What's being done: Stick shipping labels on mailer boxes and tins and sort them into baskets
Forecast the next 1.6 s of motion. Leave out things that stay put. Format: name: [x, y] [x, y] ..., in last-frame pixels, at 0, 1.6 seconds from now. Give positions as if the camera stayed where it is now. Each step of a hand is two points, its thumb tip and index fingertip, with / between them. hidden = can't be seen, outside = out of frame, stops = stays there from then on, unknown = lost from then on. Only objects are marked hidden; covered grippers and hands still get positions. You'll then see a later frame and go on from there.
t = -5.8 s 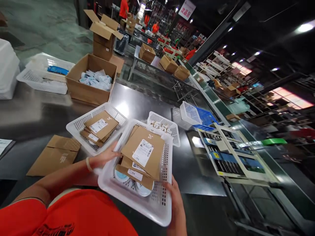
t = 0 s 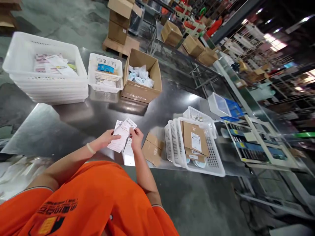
bunch of shipping labels: [123, 133] [138, 138]
single shipping label: [118, 140] [121, 134]
left hand: [123, 137]/[121, 134] [121, 127]/[119, 131]
right hand: [130, 127]/[130, 131] [144, 133]/[144, 134]

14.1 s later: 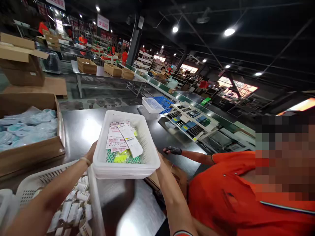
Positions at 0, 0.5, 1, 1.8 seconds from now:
white basket of small white boxes: [64, 206] [64, 206] [64, 206] [77, 204]

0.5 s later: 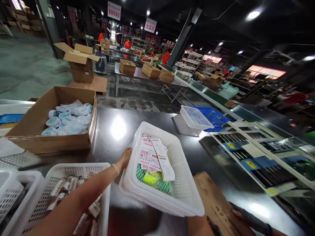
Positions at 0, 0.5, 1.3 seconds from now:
white basket of small white boxes: [74, 197] [74, 197] [87, 211]

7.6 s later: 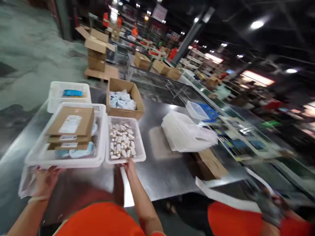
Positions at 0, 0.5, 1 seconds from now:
white basket with a mailer and tins: hidden [82, 141] [87, 137]
right hand: [125, 157]/[127, 158] [126, 155]/[128, 156] [121, 169]/[122, 170]

